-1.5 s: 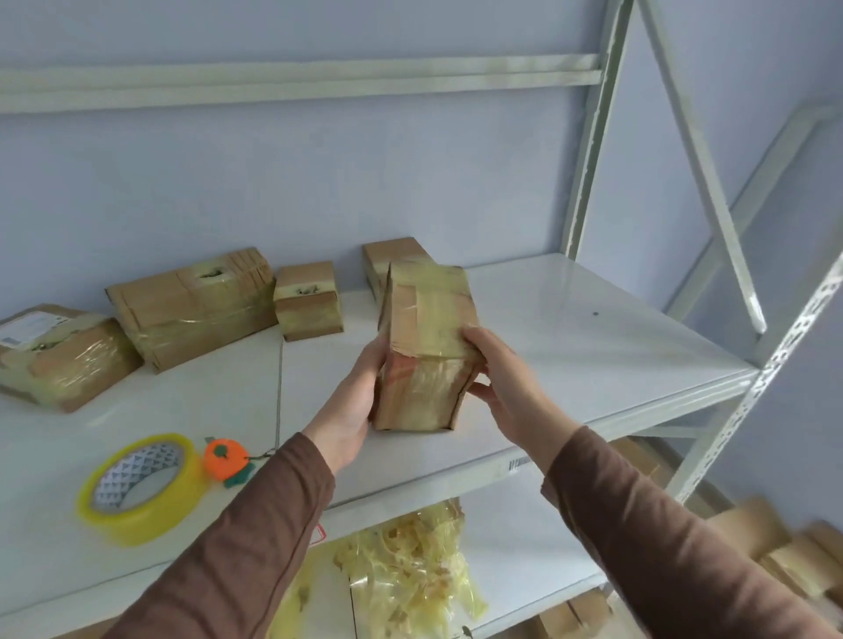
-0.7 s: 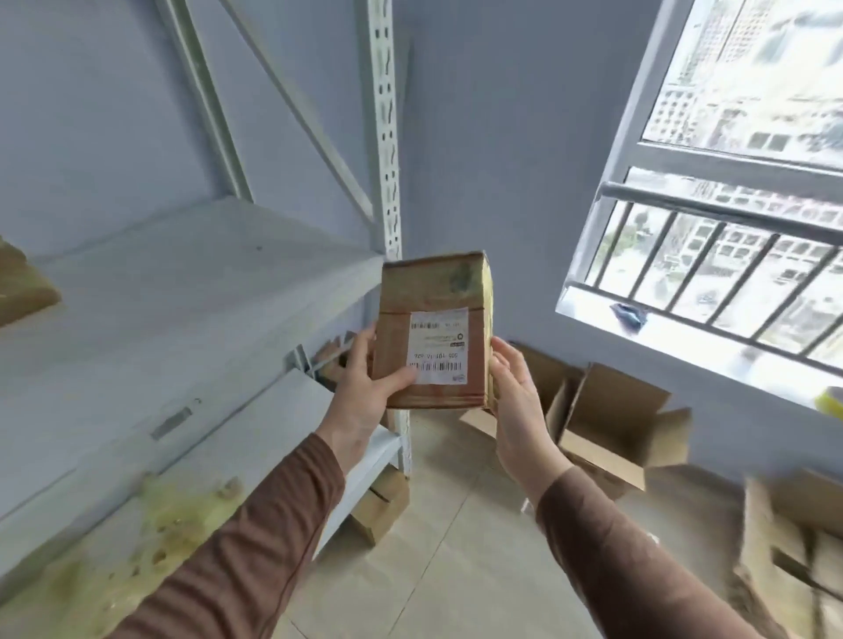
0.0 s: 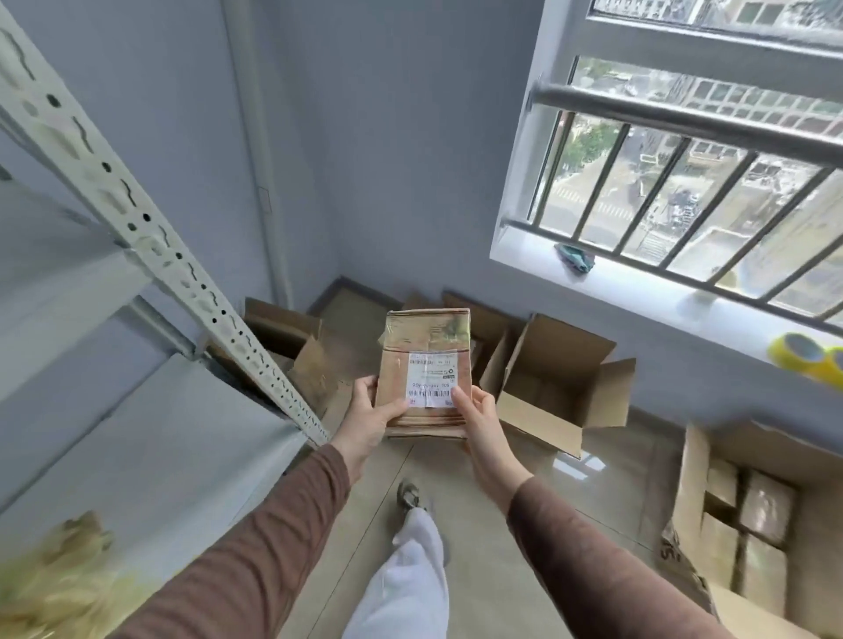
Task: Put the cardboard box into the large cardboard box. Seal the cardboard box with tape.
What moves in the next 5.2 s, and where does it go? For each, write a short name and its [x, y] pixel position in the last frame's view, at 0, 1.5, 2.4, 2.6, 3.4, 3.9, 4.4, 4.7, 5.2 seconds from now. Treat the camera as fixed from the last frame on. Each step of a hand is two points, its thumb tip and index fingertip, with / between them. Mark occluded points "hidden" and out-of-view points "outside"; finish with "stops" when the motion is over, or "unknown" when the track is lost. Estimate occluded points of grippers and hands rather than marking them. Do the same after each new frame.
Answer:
taped cardboard box with white shipping label: [424, 372] [481, 332] [472, 331] [480, 335] [480, 335] [480, 335] [480, 335] hidden hidden
left hand: [411, 404]/[387, 381] [463, 361]/[460, 353] [455, 355]/[449, 360] [456, 353]/[445, 360] [423, 340]/[421, 345] [353, 364]/[357, 361] outside unknown
right hand: [450, 387]/[459, 386] [487, 365]/[491, 368] [478, 358]/[484, 355] [476, 358]/[488, 360] [467, 328]/[465, 328] [408, 349]/[399, 345] [15, 449]/outside outside outside

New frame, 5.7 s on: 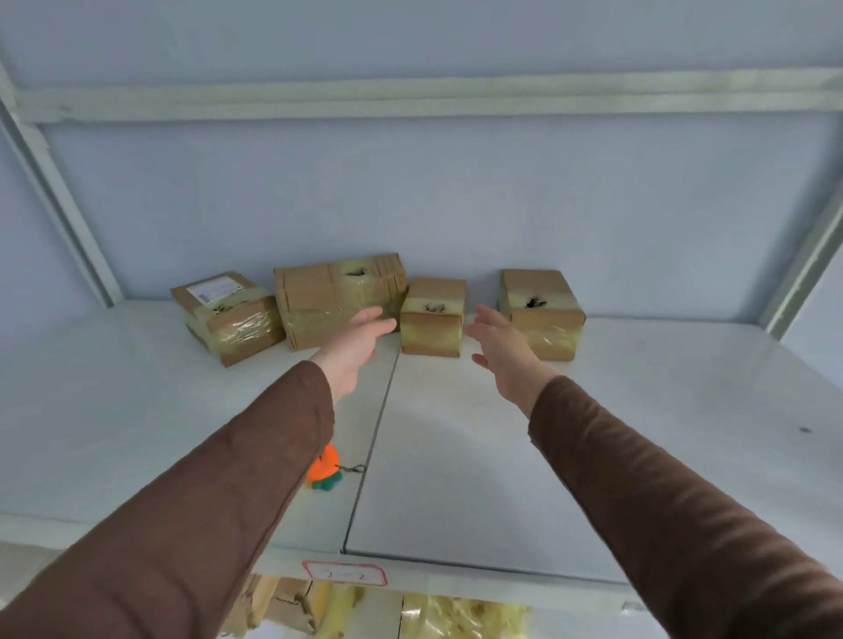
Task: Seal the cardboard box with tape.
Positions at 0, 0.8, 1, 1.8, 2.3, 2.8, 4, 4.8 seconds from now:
small taped cardboard box with black mark: [433, 316] [461, 369] [470, 392] [446, 391] [446, 391] [446, 391] [446, 391] [456, 399]
yellow tape roll: [265, 451] [265, 451] [265, 451] [265, 451] [293, 474] [365, 484] [510, 487] [516, 472]
orange carrot-shaped cutter: [324, 465] [324, 465] [324, 465] [324, 465] [338, 442] [407, 452] [560, 465] [550, 431]
left hand: [394, 321]/[384, 308] [481, 405]/[470, 364] [440, 338]/[447, 321] [317, 440]/[328, 381] [313, 468]/[315, 433] [385, 467]/[389, 453] [505, 318]/[505, 323] [488, 344]/[481, 310]
right hand: [467, 326]/[476, 306] [509, 356]/[502, 339] [508, 356]/[495, 334] [367, 400]/[361, 358] [323, 453]/[322, 442] [354, 435]/[398, 441] [514, 434]/[507, 407] [509, 405]/[505, 403]

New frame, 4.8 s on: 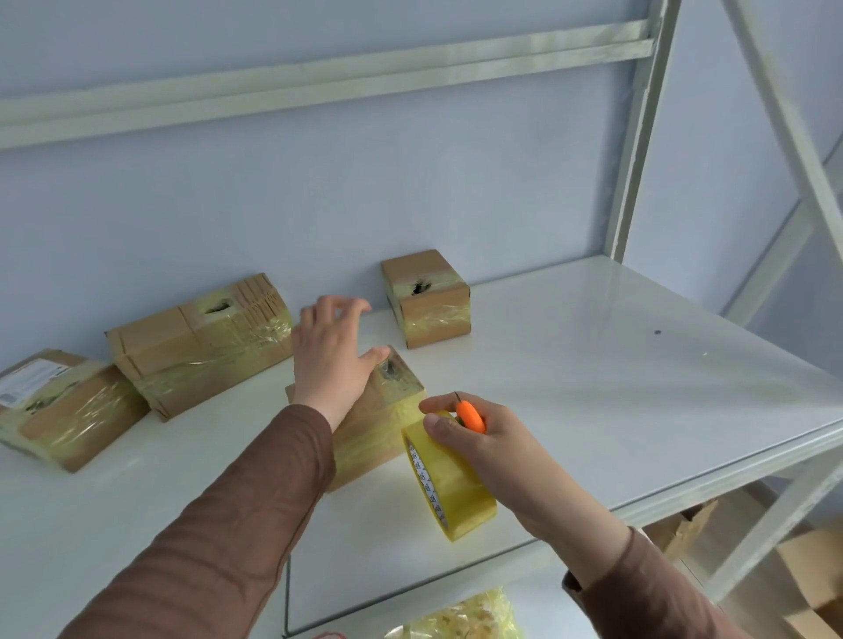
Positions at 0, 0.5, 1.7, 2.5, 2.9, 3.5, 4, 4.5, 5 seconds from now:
small taped cardboard box with black mark: [370, 418] [371, 419] [356, 419] [354, 413] [350, 408] [351, 419] [346, 414] [329, 391] [324, 395]
yellow tape roll: [449, 476] [456, 481] [370, 325] [436, 447] [422, 401] [382, 341] [435, 450] [417, 437] [373, 443]
orange carrot-shaped cutter: [469, 418] [470, 422] [406, 363] [461, 431] [452, 378] [411, 360] [455, 426] [420, 400] [390, 407]
left hand: [385, 348]/[367, 316] [378, 340]/[361, 384] [377, 409]/[376, 352] [371, 383]/[388, 337] [350, 360]/[388, 328] [368, 400]/[383, 350] [377, 407]/[392, 351] [340, 360]/[367, 319] [341, 376]/[367, 333]
right hand: [422, 412]/[417, 410] [426, 416]/[420, 413] [368, 360]/[387, 280] [433, 426]/[422, 373] [412, 378]/[413, 331] [384, 350]/[395, 290] [431, 420]/[420, 367] [402, 395]/[400, 368] [359, 405]/[365, 377]

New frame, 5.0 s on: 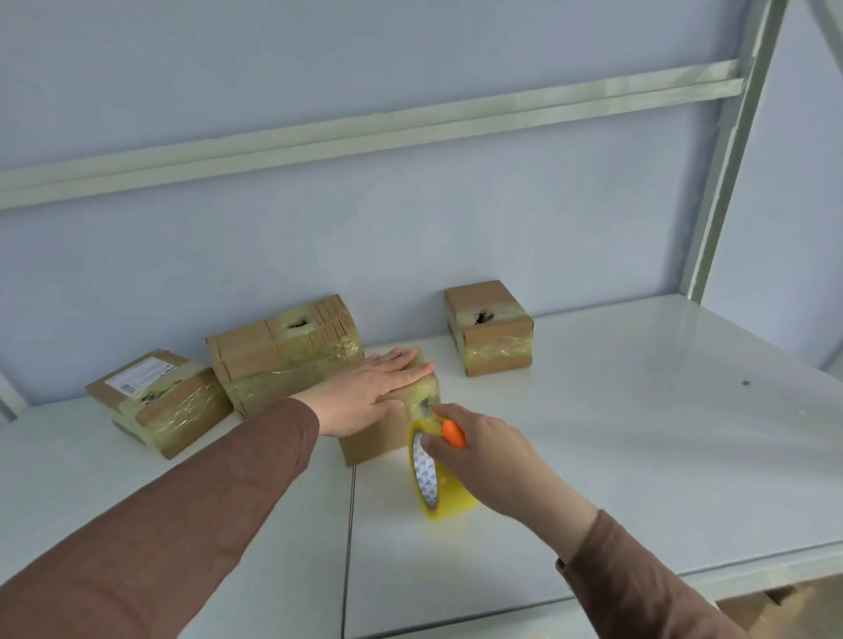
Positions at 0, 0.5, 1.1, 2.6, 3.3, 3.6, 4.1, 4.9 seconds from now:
small taped cardboard box with black mark: [387, 415] [381, 398] [381, 398] [381, 398] [381, 398] [381, 398] [390, 404] [388, 402]
yellow tape roll: [440, 468] [428, 470] [427, 466] [391, 507] [427, 472] [443, 485] stops
orange carrot-shaped cutter: [452, 433] [455, 440] [440, 385] [420, 373] [473, 439] stops
left hand: [403, 398]/[430, 359] [366, 425]/[358, 397] [419, 410]/[428, 420] [399, 441]/[411, 449] [386, 332]/[393, 336] [409, 325]/[408, 326] [404, 343]/[383, 305] [417, 390]/[423, 352]
right hand: [422, 428]/[428, 402] [421, 430]/[428, 394] [434, 389]/[440, 380] [395, 394]/[420, 372] [445, 428]/[453, 442] [426, 438]/[459, 442] [432, 431]/[458, 440] [439, 424]/[465, 445]

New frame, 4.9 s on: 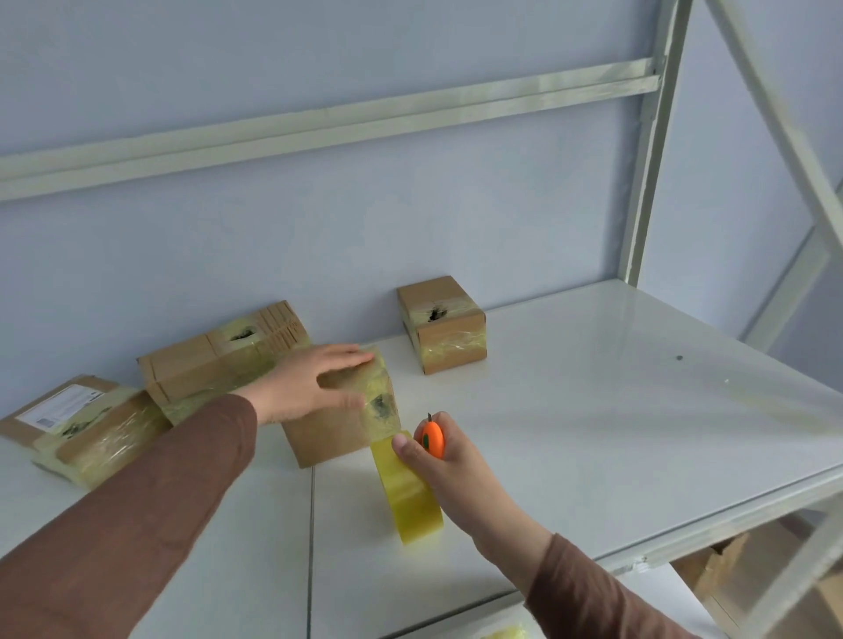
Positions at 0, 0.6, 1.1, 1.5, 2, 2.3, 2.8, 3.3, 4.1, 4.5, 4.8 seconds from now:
small taped cardboard box with black mark: [340, 411] [328, 421] [330, 441] [332, 436] [333, 430] [329, 437] [331, 435] [324, 441] [332, 437] [335, 437] [316, 430]
yellow tape roll: [406, 487] [391, 402] [361, 360] [387, 399] [410, 435] [388, 410] [385, 466] [377, 416] [385, 473] [399, 493] [364, 402]
orange carrot-shaped cutter: [431, 439] [427, 370] [379, 407] [406, 441] [453, 460] [429, 413] [399, 451] [426, 402] [382, 441] [401, 455] [395, 403]
left hand: [370, 396]/[375, 355] [332, 383]/[358, 349] [355, 425]/[364, 368] [354, 419]/[370, 383] [354, 396]/[376, 364] [326, 390]/[369, 364] [357, 424]/[372, 367] [347, 399]/[366, 369] [359, 429]/[366, 380] [357, 424]/[371, 379] [338, 378]/[357, 365]
right hand: [394, 429]/[422, 447] [396, 372]/[394, 359] [355, 405]/[362, 335] [381, 433]/[386, 366] [415, 458]/[411, 384] [392, 417]/[383, 357] [376, 451]/[362, 404] [394, 404]/[375, 369] [363, 436]/[362, 411] [381, 449]/[386, 431] [364, 396]/[358, 341]

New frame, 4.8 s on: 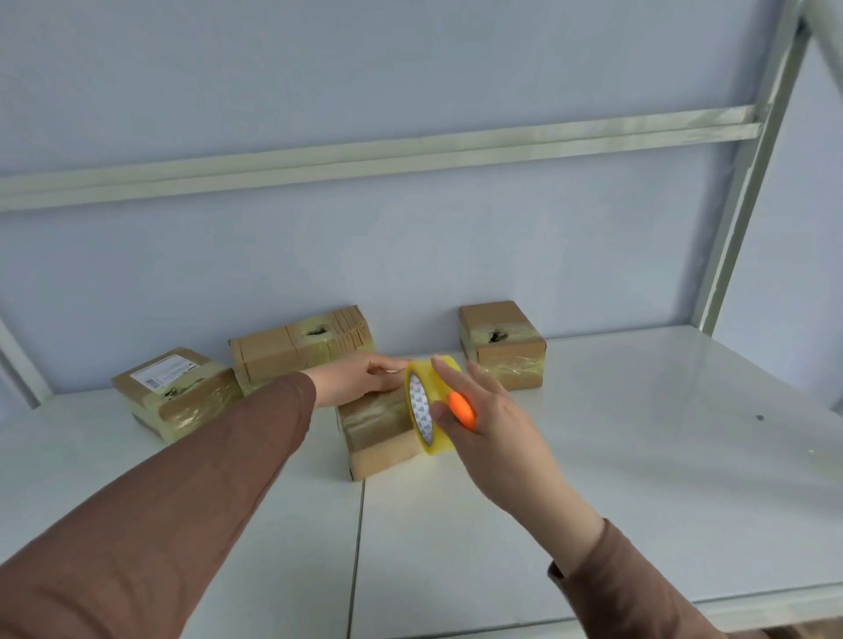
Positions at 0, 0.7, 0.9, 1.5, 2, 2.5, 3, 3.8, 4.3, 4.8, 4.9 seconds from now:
small taped cardboard box with black mark: [381, 424] [391, 418] [396, 418] [392, 411] stops
yellow tape roll: [432, 404] [441, 494] [447, 503] [442, 487] [435, 493] [432, 489] [430, 492] [305, 556] [220, 548] [211, 532] [211, 532]
orange carrot-shaped cutter: [461, 410] [439, 456] [437, 456] [480, 410] [448, 396] [432, 408] [438, 372] [350, 448] [298, 531] [311, 533] hidden
left hand: [405, 380]/[423, 371] [406, 414]/[420, 365] [407, 411]/[431, 372] [441, 433]/[440, 435] [435, 435]/[447, 439] [427, 433]/[442, 439] [430, 436]/[447, 446] [336, 473]/[353, 488] [279, 524]/[288, 467] [379, 417]/[381, 387] [392, 390]/[392, 372]
right hand: [433, 398]/[434, 348] [420, 453]/[422, 436] [424, 453]/[433, 460] [454, 405]/[459, 393] [439, 401]/[451, 395] [445, 402]/[435, 396] [427, 385]/[426, 372] [314, 464]/[343, 447] [286, 516]/[306, 493] [420, 390]/[424, 395] [428, 375]/[427, 375]

